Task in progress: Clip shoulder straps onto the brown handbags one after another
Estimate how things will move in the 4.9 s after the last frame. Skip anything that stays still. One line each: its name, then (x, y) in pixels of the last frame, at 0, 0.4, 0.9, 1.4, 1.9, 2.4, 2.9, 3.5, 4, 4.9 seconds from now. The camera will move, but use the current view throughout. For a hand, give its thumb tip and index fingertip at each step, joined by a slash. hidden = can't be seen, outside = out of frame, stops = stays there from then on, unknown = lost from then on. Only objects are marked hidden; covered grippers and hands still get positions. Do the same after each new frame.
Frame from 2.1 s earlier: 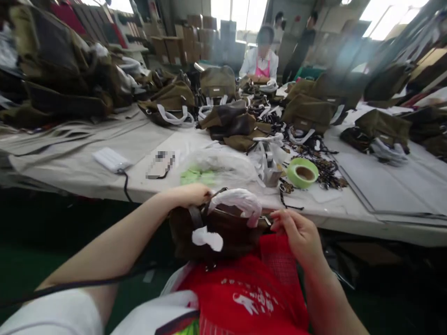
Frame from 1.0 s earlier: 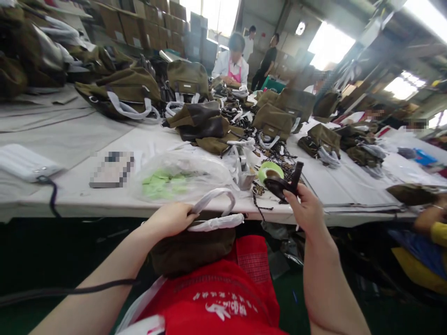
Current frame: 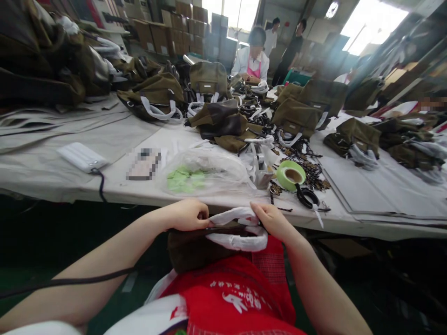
brown handbag with white-wrapped handles: (206, 245) (210, 239) (205, 246) (206, 248) (203, 236) (203, 237) (202, 237) (204, 235) (198, 232) (200, 235)
left hand: (211, 224)/(205, 223) (190, 235)/(197, 228) (212, 215)/(210, 223) (217, 215)/(214, 222) (203, 211)/(212, 214) unknown
right hand: (253, 202)/(252, 217) (255, 216)/(258, 234) (210, 251)/(209, 263) (203, 237)/(202, 244) (224, 215)/(222, 221) (196, 178)/(197, 182) (190, 177)/(198, 173) (196, 169)/(195, 171) (211, 218)/(204, 222) (214, 222)/(209, 223)

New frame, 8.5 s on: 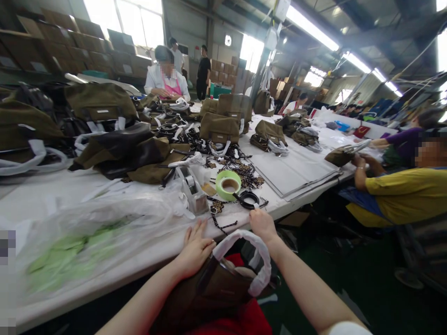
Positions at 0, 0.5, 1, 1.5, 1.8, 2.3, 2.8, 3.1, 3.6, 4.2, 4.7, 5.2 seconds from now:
brown handbag with white-wrapped handles: (213, 293) (218, 285) (218, 308) (218, 310) (218, 310) (208, 307) (208, 306) (209, 306) (205, 313) (200, 316) (204, 317) (200, 315)
left hand: (213, 243)/(214, 251) (212, 248)/(213, 256) (225, 284)/(228, 284) (226, 284)/(226, 286) (224, 279)/(226, 280) (218, 262)/(221, 276) (220, 261)/(222, 277) (219, 261)/(221, 277) (215, 270)/(222, 279) (212, 272)/(221, 277) (215, 278)/(216, 282) (215, 266)/(214, 272)
right hand: (252, 216)/(252, 218) (269, 219)/(271, 225) (264, 278)/(270, 281) (265, 230)/(260, 227) (229, 263)/(224, 266) (234, 273)/(234, 283) (232, 277)/(234, 289) (234, 276)/(236, 288) (230, 277)/(231, 288) (225, 271)/(228, 284) (223, 284)/(226, 288) (229, 276)/(230, 286)

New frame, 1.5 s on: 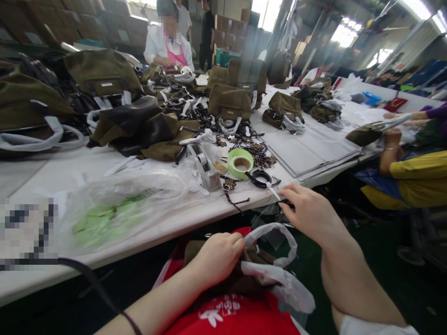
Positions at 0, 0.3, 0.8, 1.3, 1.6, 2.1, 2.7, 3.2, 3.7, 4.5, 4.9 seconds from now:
brown handbag with white-wrapped handles: (234, 270) (234, 270) (225, 267) (225, 267) (226, 266) (223, 272) (219, 273) (222, 274) (218, 273) (221, 269) (215, 274)
left hand: (240, 250)/(240, 252) (239, 247)/(239, 247) (233, 233)/(236, 244) (234, 232)/(236, 245) (234, 232)/(235, 245) (231, 239)/(237, 246) (228, 241)/(236, 245) (230, 245)/(232, 248) (230, 236)/(230, 241) (228, 244)/(226, 245) (221, 248)/(221, 247)
right hand: (281, 207)/(275, 204) (244, 234)/(239, 236) (249, 242)/(249, 250) (247, 246)/(248, 255) (248, 245)/(250, 254) (244, 245)/(245, 254) (239, 240)/(242, 251) (238, 250)/(240, 254) (244, 245)/(244, 253) (241, 242)/(235, 240) (233, 247)/(225, 237)

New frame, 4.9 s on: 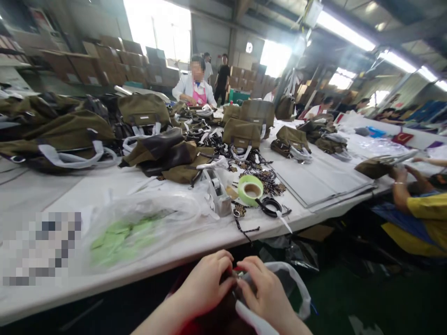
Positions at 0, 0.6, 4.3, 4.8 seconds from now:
brown handbag with white-wrapped handles: (225, 315) (212, 304) hidden hidden
coiled black shoulder strap: hidden hidden (215, 125) (233, 167)
left hand: (231, 281)/(232, 281) (224, 266)/(217, 272) (215, 130)/(212, 121) (225, 171)/(230, 161)
right hand: (245, 282)/(236, 269) (226, 290)/(225, 304) unknown

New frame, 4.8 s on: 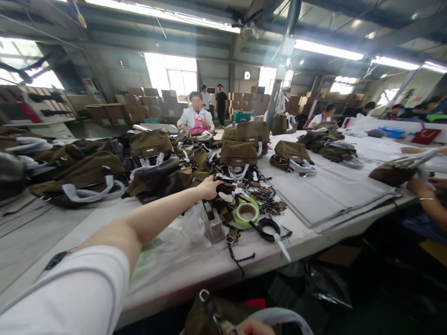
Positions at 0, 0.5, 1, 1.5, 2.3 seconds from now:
coiled black shoulder strap: (225, 190) (212, 192) (196, 304) (191, 265) (189, 276)
left hand: (216, 195)/(222, 184) (204, 192)/(215, 180) (190, 298)/(192, 297) (179, 264)/(183, 260) (168, 290)/(172, 291)

